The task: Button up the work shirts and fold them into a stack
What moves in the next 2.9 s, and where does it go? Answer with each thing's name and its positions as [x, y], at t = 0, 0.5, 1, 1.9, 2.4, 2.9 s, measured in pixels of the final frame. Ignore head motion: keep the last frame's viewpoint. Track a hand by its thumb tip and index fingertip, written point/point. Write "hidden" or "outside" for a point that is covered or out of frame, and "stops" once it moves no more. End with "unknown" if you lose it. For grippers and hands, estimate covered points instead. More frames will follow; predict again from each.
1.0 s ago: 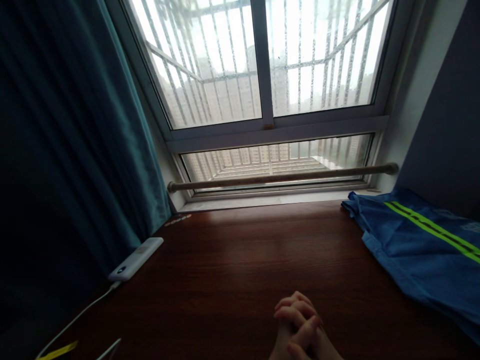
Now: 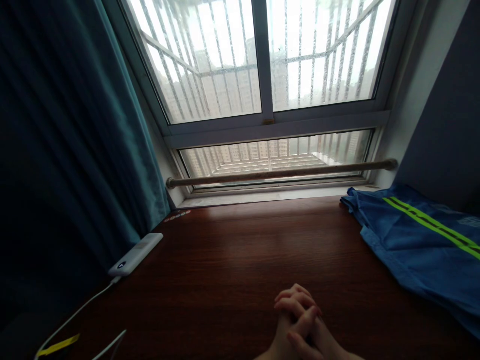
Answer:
left hand: [315, 310]/[317, 317] [314, 310]/[315, 316] [313, 309]/[316, 316] [314, 310]/[316, 316] [305, 299]/[302, 276] [323, 309]/[324, 321]
right hand: [291, 342]/[278, 309] [291, 341]/[279, 309] [291, 341]/[279, 309] [291, 341]/[279, 309] [321, 340]/[291, 290] [389, 240]/[394, 233]

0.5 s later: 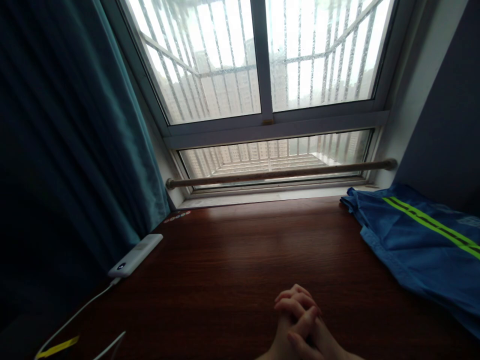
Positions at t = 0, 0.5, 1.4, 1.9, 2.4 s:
left hand: [314, 310]/[315, 317] [313, 309]/[316, 316] [314, 310]/[315, 317] [304, 300]/[302, 276] [323, 310]/[324, 321]
right hand: [291, 342]/[279, 310] [291, 341]/[279, 310] [291, 342]/[279, 310] [321, 341]/[291, 291] [389, 240]/[393, 232]

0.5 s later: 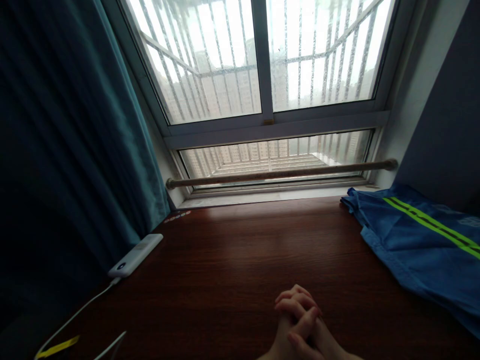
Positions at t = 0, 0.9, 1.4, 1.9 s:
left hand: [314, 310]/[316, 316] [315, 311]/[316, 317] [305, 300]/[303, 276] [323, 310]/[324, 322]
right hand: [291, 342]/[280, 310] [291, 342]/[280, 310] [322, 341]/[291, 291] [389, 240]/[394, 233]

